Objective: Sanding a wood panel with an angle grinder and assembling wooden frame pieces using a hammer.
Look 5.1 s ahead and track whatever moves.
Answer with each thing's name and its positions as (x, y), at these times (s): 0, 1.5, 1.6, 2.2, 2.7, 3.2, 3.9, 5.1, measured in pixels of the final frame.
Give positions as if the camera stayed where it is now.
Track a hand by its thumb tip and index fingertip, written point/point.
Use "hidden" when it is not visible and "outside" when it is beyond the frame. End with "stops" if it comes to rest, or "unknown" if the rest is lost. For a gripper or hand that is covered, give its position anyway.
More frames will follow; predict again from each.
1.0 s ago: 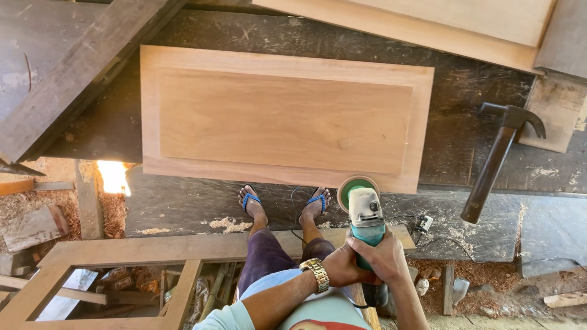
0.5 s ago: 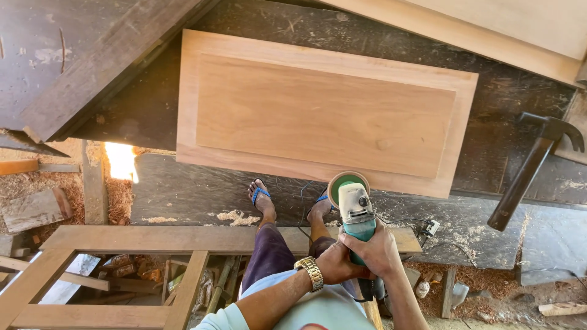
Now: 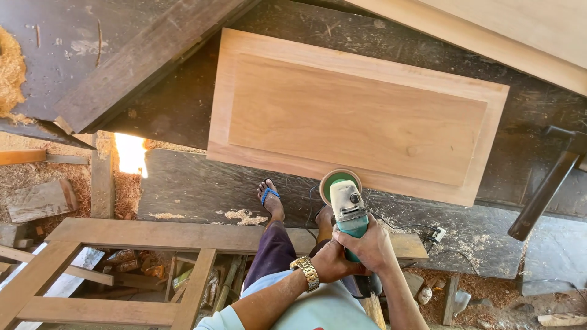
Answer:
teal and silver angle grinder: (350, 215) (286, 193) (292, 193) (333, 207) (364, 217) (394, 225) (433, 237) (471, 272)
left hand: (368, 274)/(367, 241) (310, 245)/(307, 209) (315, 247)/(313, 210) (352, 264)/(351, 235) (381, 273)/(381, 245) (408, 283)/(406, 252) (445, 296)/(444, 270) (275, 161)/(277, 160)
right hand: (336, 234)/(353, 222) (273, 213)/(289, 199) (280, 214)/(297, 200) (320, 225)/(332, 213) (352, 235)/(366, 222) (383, 242)/(392, 232) (422, 252)/(427, 244) (457, 277)/(454, 271)

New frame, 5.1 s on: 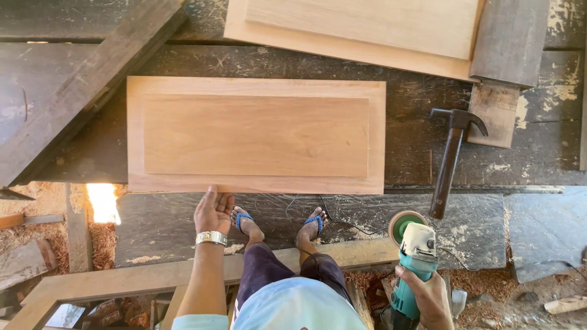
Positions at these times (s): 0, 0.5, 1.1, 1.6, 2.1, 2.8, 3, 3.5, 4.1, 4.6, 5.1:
teal and silver angle grinder: (416, 263) (403, 253) (307, 224) (214, 213) (220, 211) (270, 216) (282, 219) (323, 227) (237, 223) (208, 218) (243, 220)
left hand: (214, 188)/(218, 188) (276, 188)/(277, 190) (162, 186)/(165, 187) (213, 249)/(221, 231) (236, 247)/(236, 230) (282, 258)/(280, 239) (294, 260)/(291, 240) (328, 272)/(324, 246) (256, 265)/(248, 231) (230, 259)/(224, 225) (261, 265)/(257, 227)
right hand: (402, 270)/(404, 266) (386, 264)/(393, 260) (294, 243)/(307, 236) (203, 234)/(223, 215) (207, 232)/(230, 213) (258, 236)/(275, 222) (270, 238)/(287, 224) (310, 242)/(325, 236) (226, 244)/(246, 226) (196, 238)/(219, 222) (231, 239)/(254, 225)

